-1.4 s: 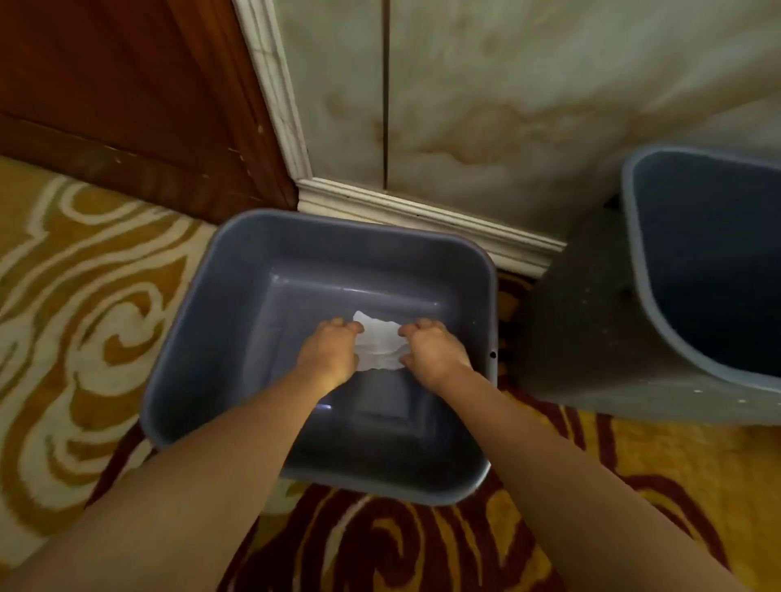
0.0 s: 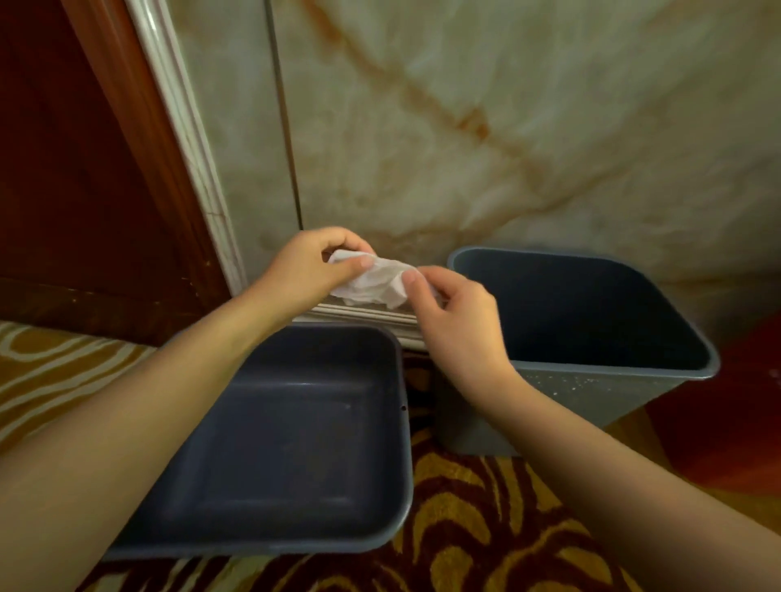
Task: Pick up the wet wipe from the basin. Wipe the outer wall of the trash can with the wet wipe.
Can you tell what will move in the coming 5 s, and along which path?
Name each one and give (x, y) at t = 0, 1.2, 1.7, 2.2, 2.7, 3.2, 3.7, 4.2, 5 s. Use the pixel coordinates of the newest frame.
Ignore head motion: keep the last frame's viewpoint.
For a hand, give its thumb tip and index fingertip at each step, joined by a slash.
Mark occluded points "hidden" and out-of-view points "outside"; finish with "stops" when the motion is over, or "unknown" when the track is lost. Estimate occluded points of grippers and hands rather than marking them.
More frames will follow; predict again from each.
white wet wipe: (372, 280) (780, 411) (720, 326) (608, 387) (629, 314) (618, 351) (578, 441) (717, 486) outside
gray plastic trash can: (567, 348) (507, 381) (548, 460) (561, 437) (546, 442) (544, 443) (556, 443) (546, 423) (541, 428)
left hand: (371, 261)/(375, 260) (652, 310)/(623, 334) (644, 334)/(666, 356) (588, 340)/(607, 351) (594, 345)/(622, 358) (587, 345)/(607, 352) (604, 341)/(619, 353) (605, 341)/(606, 346) (597, 345)/(612, 357)
right hand: (411, 271)/(391, 285) outside (743, 322)/(707, 311) (587, 416)/(596, 379) (633, 317)/(641, 294) (616, 371)/(616, 336) (568, 469)/(570, 422) (736, 498)/(725, 465) outside/(773, 457)

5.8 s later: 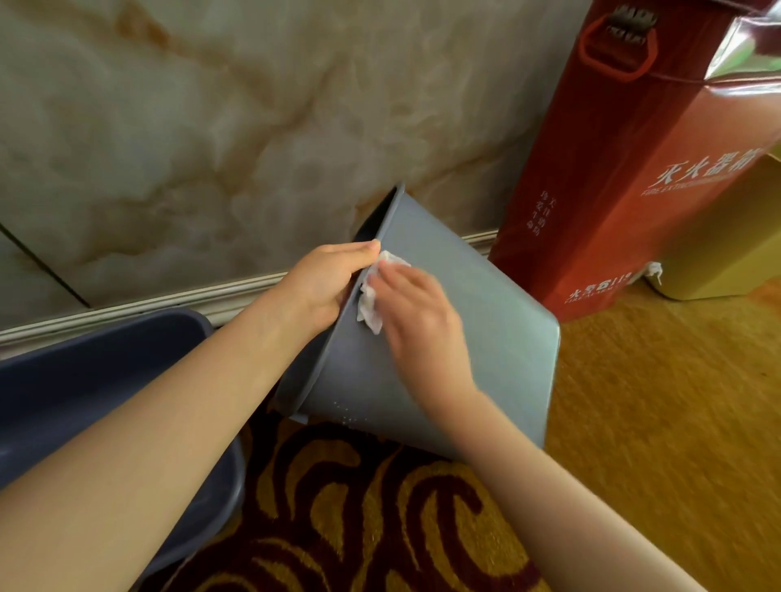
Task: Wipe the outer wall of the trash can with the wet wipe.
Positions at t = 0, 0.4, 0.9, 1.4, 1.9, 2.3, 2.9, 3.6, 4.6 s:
white wet wipe: (377, 289) (528, 376) (374, 396) (501, 389) (489, 393) (550, 333) (452, 275) (436, 388) (347, 257)
gray plastic trash can: (421, 336) (410, 342) (418, 342) (406, 346) (407, 344) (428, 293) (410, 317) (408, 324) (433, 329)
left hand: (378, 245)/(394, 256) (369, 244)/(381, 251) (376, 247)/(383, 253) (368, 251)/(376, 258) (349, 259)/(354, 260) (371, 236)/(378, 250) (345, 175)/(389, 225) (350, 190)/(377, 216) (330, 219)/(382, 263)
right hand: (389, 298)/(374, 289) (538, 380)/(522, 382) (377, 420)/(369, 392) (512, 397)/(516, 372) (490, 413)/(484, 400) (565, 335)/(554, 335) (465, 281)/(460, 269) (438, 404)/(424, 392) (340, 269)/(351, 267)

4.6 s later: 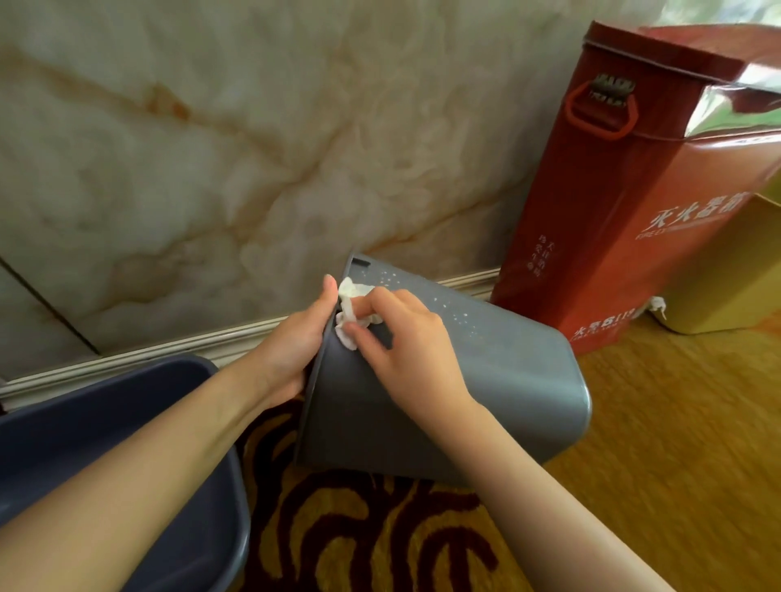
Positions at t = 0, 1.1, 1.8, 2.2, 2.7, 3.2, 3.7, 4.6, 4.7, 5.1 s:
white wet wipe: (354, 310) (481, 321) (381, 274) (371, 281) (520, 356) (448, 289) (468, 298) (505, 388) (551, 418) (625, 419)
gray plastic trash can: (439, 378) (428, 381) (432, 388) (437, 391) (411, 364) (408, 363) (424, 351) (435, 359) (440, 360) (504, 386)
left hand: (337, 273)/(387, 313) (328, 304)/(366, 321) (340, 268)/(361, 302) (346, 266)/(367, 295) (359, 249)/(381, 277) (368, 240)/(395, 271) (398, 230)/(416, 259) (405, 239)/(386, 288) (408, 241)/(381, 287) (447, 288)/(446, 331)
right hand: (347, 321)/(358, 319) (481, 323)/(483, 330) (381, 276)/(385, 275) (369, 288)/(381, 288) (521, 349)/(528, 364) (454, 304)/(450, 278) (464, 327)/(477, 293) (487, 423)/(496, 388) (525, 444)/(541, 411) (601, 433)/(612, 402)

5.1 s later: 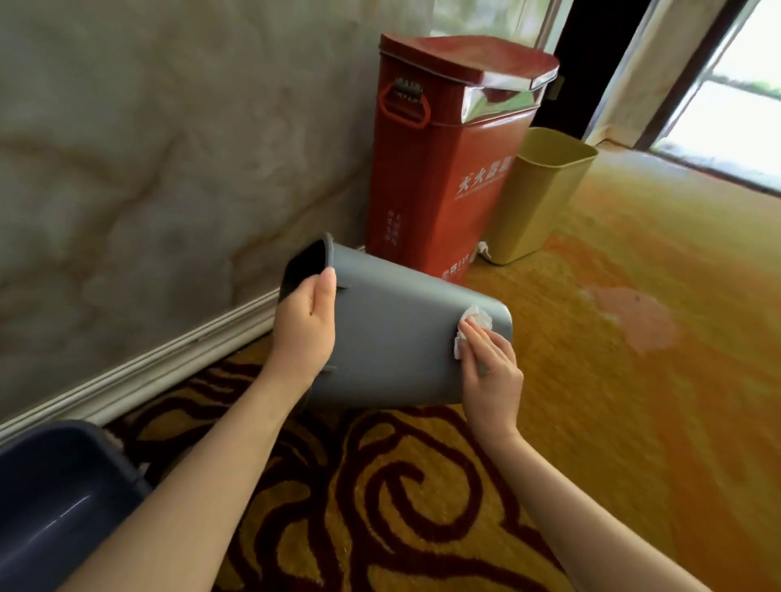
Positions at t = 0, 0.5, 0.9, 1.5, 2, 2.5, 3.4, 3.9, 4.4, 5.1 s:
white wet wipe: (472, 327) (364, 289) (469, 334) (337, 321) (422, 339) (377, 326) (356, 298) (447, 370) (433, 377) (309, 290)
gray plastic trash can: (390, 330) (390, 368) (397, 383) (382, 359) (363, 361) (351, 366) (355, 373) (351, 371) (339, 380) (357, 391)
left hand: (327, 266)/(336, 303) (320, 267)/(346, 301) (327, 284)/(358, 318) (304, 285)/(330, 326) (324, 310)/(339, 327) (305, 333)/(318, 334) (297, 354)/(319, 338) (297, 336)/(305, 318) (292, 360)/(288, 322) (285, 409)/(309, 343)
right hand: (461, 342)/(463, 319) (369, 292)/(361, 294) (476, 339)/(469, 329) (334, 337)/(320, 315) (427, 332)/(419, 327) (377, 338)/(369, 328) (357, 305)/(344, 306) (454, 367)/(450, 355) (439, 373)/(435, 359) (313, 312)/(298, 283)

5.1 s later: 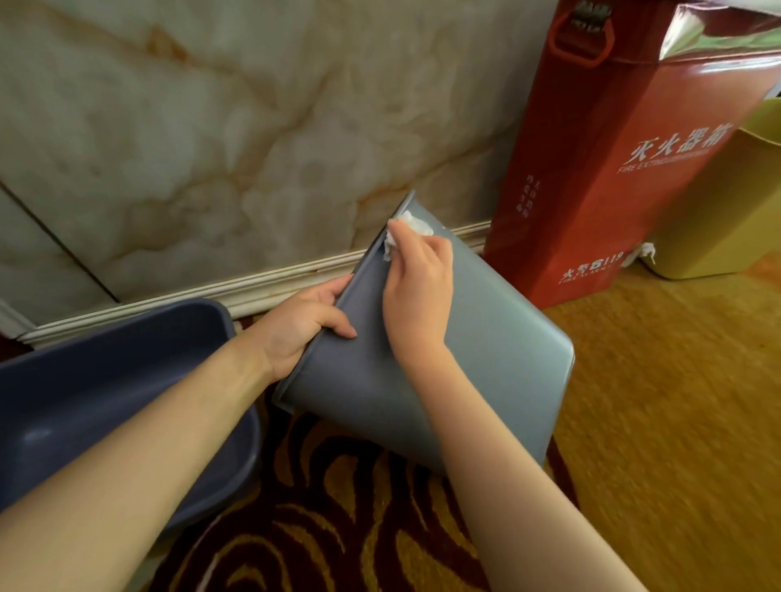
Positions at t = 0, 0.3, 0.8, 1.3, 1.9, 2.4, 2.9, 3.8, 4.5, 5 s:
white wet wipe: (408, 231) (439, 191) (402, 267) (375, 347) (393, 239) (528, 272) (490, 288) (443, 208) (423, 189) (489, 247)
gray plastic trash can: (427, 348) (428, 342) (408, 376) (430, 360) (415, 333) (418, 328) (408, 302) (409, 318) (417, 318) (406, 320)
left hand: (353, 338)/(393, 284) (354, 346)/(383, 291) (381, 206)/(400, 252) (408, 193)/(414, 238) (366, 218)/(387, 252) (376, 186)/(345, 238) (378, 197)/(365, 246) (380, 229)/(402, 233) (394, 232)/(416, 229) (383, 228)/(404, 224)
right hand: (406, 255)/(400, 222) (446, 185)/(433, 191) (410, 268)/(401, 245) (376, 375)/(362, 349) (406, 241)/(397, 214) (541, 267)/(537, 249) (497, 288)/(492, 270) (447, 221)/(445, 182) (436, 190)/(436, 155) (495, 243)/(490, 231)

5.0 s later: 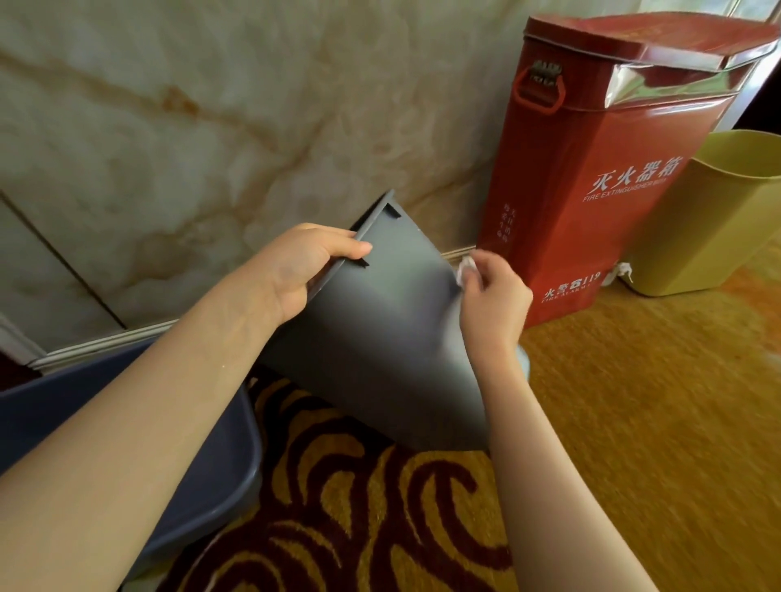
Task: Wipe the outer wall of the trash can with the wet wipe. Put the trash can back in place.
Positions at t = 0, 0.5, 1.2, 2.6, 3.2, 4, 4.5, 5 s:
white wet wipe: (466, 270) (487, 308) (447, 314) (495, 294) (527, 332) (537, 432) (491, 443) (499, 294)
gray plastic trash can: (390, 336) (388, 334) (376, 331) (413, 305) (417, 325) (415, 350) (417, 357) (363, 302)
left hand: (369, 256)/(387, 252) (351, 258)/(369, 255) (353, 238)/(359, 242) (365, 283)/(382, 270) (346, 294)/(393, 274) (397, 261)/(399, 286) (395, 288)/(398, 288) (333, 313)/(343, 311)
right hand: (471, 266)/(467, 256) (494, 306)/(482, 299) (452, 310)/(453, 293) (499, 298)/(495, 282) (526, 325)/(529, 311) (546, 432)/(548, 421) (500, 439)/(497, 428) (502, 287)/(502, 273)

